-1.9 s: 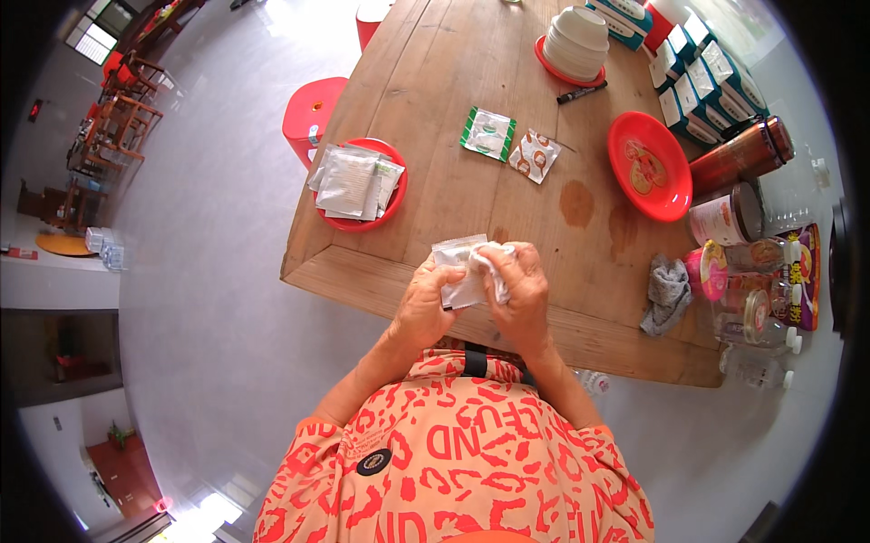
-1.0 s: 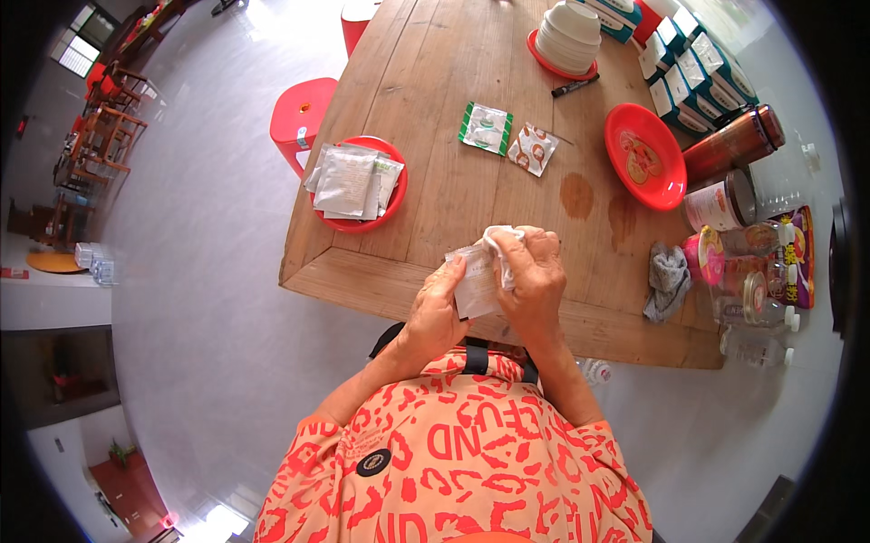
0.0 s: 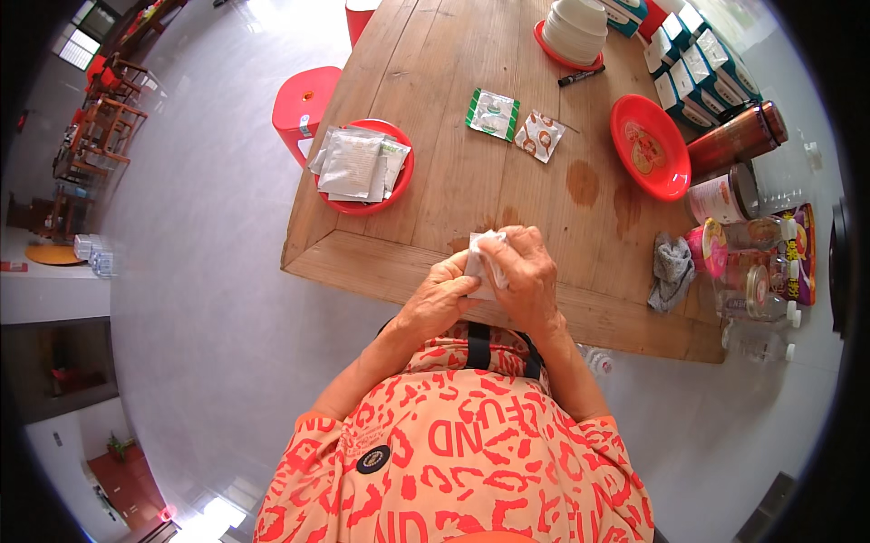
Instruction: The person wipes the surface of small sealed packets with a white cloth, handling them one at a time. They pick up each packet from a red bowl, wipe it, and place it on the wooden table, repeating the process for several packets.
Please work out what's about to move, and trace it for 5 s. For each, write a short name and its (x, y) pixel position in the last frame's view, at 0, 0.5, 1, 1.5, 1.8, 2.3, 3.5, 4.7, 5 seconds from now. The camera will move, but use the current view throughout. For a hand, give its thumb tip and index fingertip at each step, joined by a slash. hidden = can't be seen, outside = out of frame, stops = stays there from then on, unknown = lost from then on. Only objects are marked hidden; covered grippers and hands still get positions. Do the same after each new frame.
white translucent sealed packet: (480, 266) (476, 260) (485, 251) (492, 229) (487, 240) (480, 245) (465, 237) (467, 252) (478, 259)
white cloth: (492, 254) (490, 240) (507, 236) (483, 252) (513, 227) (482, 237) (492, 260) (503, 266) (507, 236)
left hand: (480, 275)/(495, 252) (483, 271)/(494, 241) (486, 266)/(494, 235) (481, 254)/(492, 229) (482, 248)/(496, 224) (443, 226)/(489, 227) (444, 232)/(472, 220) (448, 244)/(471, 232) (462, 252)/(482, 240)
right hand: (489, 261)/(486, 242) (490, 252)/(484, 233) (503, 246)/(503, 219) (486, 263)/(481, 237) (508, 239)/(509, 212) (483, 259)/(481, 233) (490, 277)/(488, 254) (502, 280)/(496, 256) (505, 253)/(502, 225)

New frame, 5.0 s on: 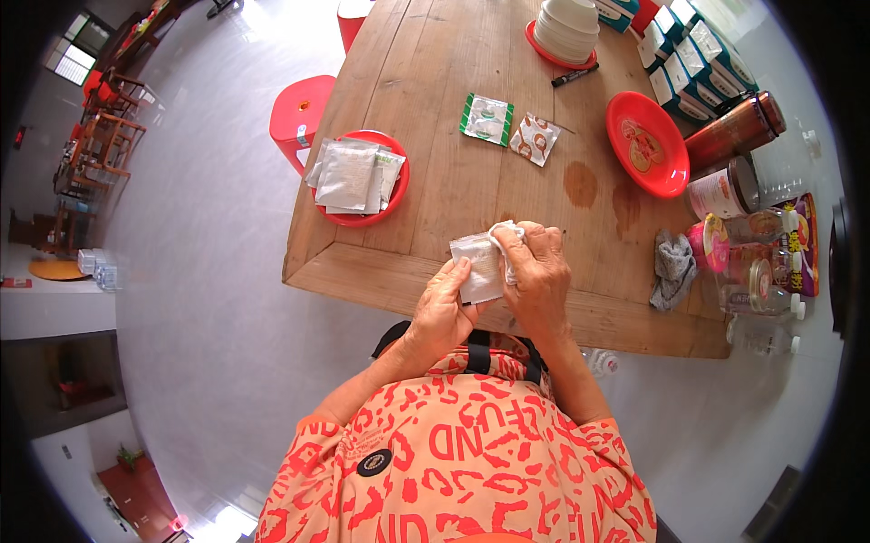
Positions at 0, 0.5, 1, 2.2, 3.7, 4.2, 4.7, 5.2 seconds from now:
white translucent sealed packet: (478, 266) (470, 249) (475, 251) (487, 253) (487, 250) (486, 252) (484, 246) (485, 244)
white cloth: (506, 243) (481, 262) (536, 234) (501, 220) (511, 246) (503, 227) (481, 256) (466, 267)
left hand: (462, 259)/(482, 246) (452, 250)/(480, 242) (453, 240)/(481, 231) (481, 262)/(491, 232) (471, 240)/(491, 236) (471, 240)/(491, 236) (462, 236)/(490, 232) (455, 230)/(495, 238)
right hand: (505, 259)/(500, 232) (482, 290)/(469, 261) (528, 246)/(544, 213) (501, 228)/(497, 216) (514, 258)/(513, 237) (512, 244)/(510, 220) (494, 265)/(487, 250) (478, 275)/(469, 261)

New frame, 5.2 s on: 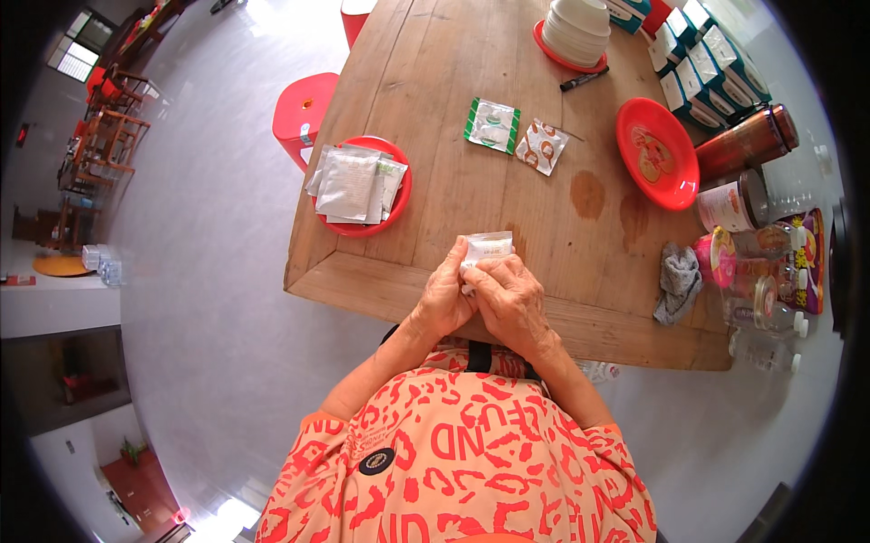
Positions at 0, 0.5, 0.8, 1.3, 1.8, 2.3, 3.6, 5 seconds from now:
white translucent sealed packet: (488, 252) (483, 253) (489, 257) (514, 244) (482, 257) (482, 266) (492, 263) (494, 260)
white cloth: (468, 278) (488, 260) (533, 228) (532, 232) (500, 255) (484, 242) (506, 253) (473, 282)
left hand: (457, 239)/(498, 246) (471, 248)/(489, 240) (480, 247)/(498, 237) (467, 241)/(469, 232) (464, 244)/(496, 236) (465, 247)/(494, 241) (471, 253)/(499, 246) (452, 248)/(498, 259)
right hand: (479, 286)/(470, 272) (503, 260)/(498, 248) (541, 232)/(542, 216) (527, 244)/(534, 227) (502, 261)/(504, 241) (496, 253)/(495, 235) (511, 267)/(513, 248) (479, 297)/(474, 284)

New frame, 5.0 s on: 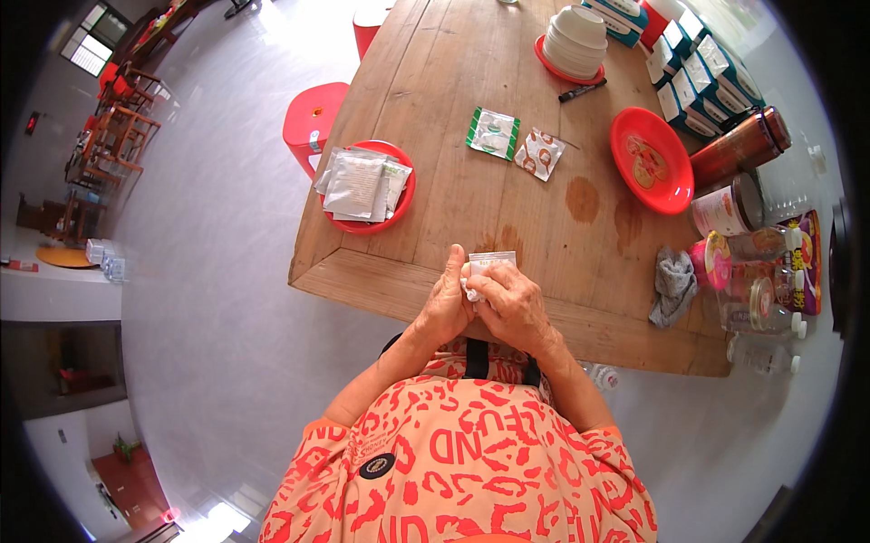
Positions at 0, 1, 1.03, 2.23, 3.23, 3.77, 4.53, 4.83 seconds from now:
white translucent sealed packet: (492, 262) (488, 271) (487, 268) (480, 260) (481, 267) (483, 267) (481, 271) (472, 257)
white cloth: (472, 281) (503, 261) (501, 255) (493, 278) (510, 244) (500, 240) (499, 264) (499, 260)
left hand: (452, 249)/(496, 261) (466, 255)/(495, 252) (464, 253)/(494, 252) (478, 263)/(485, 252) (481, 266)/(483, 254) (473, 259)/(482, 252) (455, 258)/(476, 252) (439, 257)/(478, 253)
right hand: (477, 296)/(472, 283) (506, 267)/(502, 251) (503, 265)/(500, 250) (510, 286)/(503, 273) (521, 254)/(515, 240) (513, 252)/(506, 236) (504, 274)/(496, 260) (479, 285)/(468, 274)

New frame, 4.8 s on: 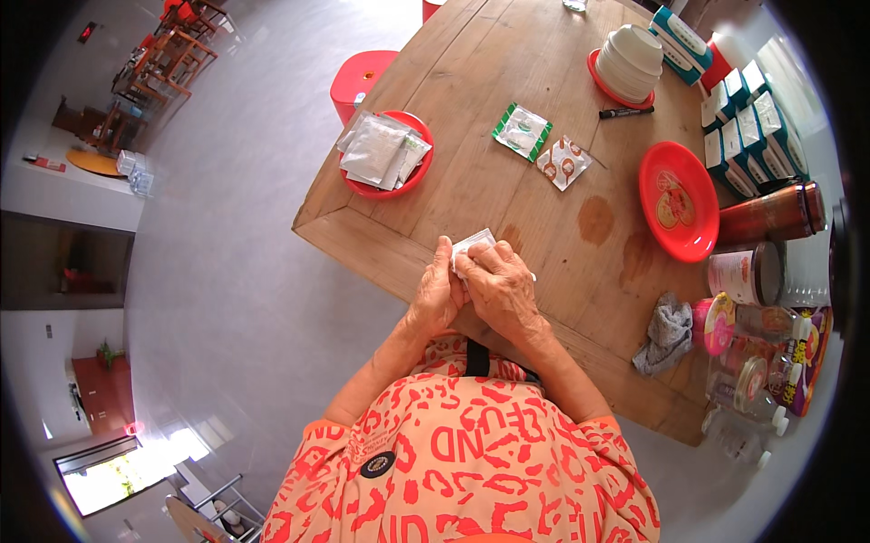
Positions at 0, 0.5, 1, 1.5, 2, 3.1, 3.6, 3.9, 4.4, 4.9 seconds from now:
white translucent sealed packet: (472, 247) (468, 254) (479, 263) (480, 263) (479, 261) (484, 262) (478, 260) (477, 259) (474, 252) (468, 232)
white cloth: (499, 258) (501, 253) (504, 248) (508, 264) (498, 275) (496, 281) (541, 280) (555, 287) (498, 292) (533, 294)
left hand: (439, 239)/(479, 245) (445, 238)/(478, 241) (452, 243)/(476, 241) (452, 244)/(474, 240) (452, 245)/(474, 240) (449, 245)/(477, 245) (448, 242)/(473, 241) (445, 239)/(472, 238) (442, 229)/(472, 230) (436, 214)/(463, 212)
right hand: (469, 276)/(461, 262) (477, 264)/(470, 248) (512, 258)/(506, 247) (512, 279)/(507, 266) (508, 278)/(505, 265) (505, 317)/(495, 295) (581, 289)/(593, 272) (576, 314)/(583, 302) (496, 293)/(519, 268) (534, 291)/(540, 274)

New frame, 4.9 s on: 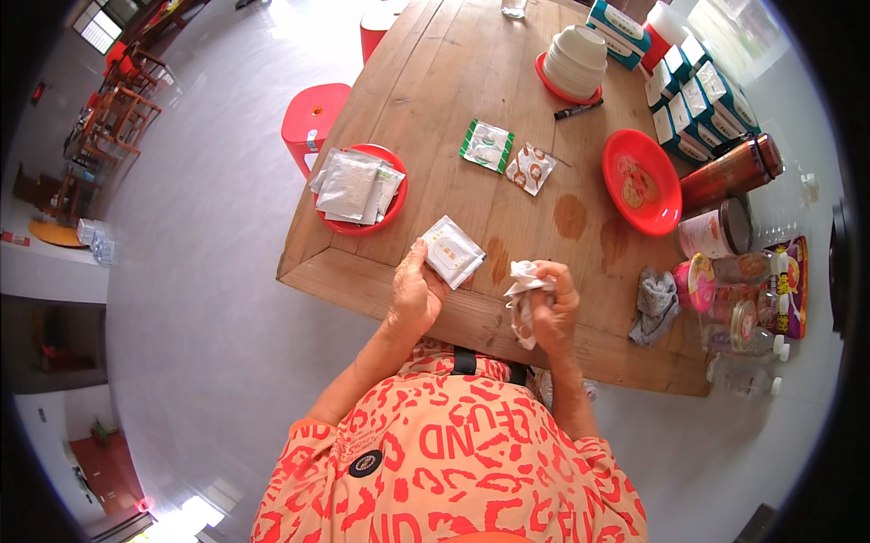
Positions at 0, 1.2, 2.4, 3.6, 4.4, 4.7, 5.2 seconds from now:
white translucent sealed packet: (451, 251) (472, 254) (468, 256) stops
white cloth: (526, 297) (491, 267) (480, 256) (479, 251) (510, 262) (472, 289) (478, 269)
left hand: (419, 240)/(443, 233) (473, 278)/(483, 247) (448, 258)/(473, 249) (436, 250)/(476, 248) (451, 255)/(465, 243) (451, 257)/(464, 245) (456, 260)/(467, 250)
right hand: (525, 294)/(529, 277) (493, 277)/(489, 245) (482, 281)/(472, 252) (478, 279)/(472, 255) (513, 281)/(509, 252) (485, 307)/(474, 282) (488, 291)/(480, 263)

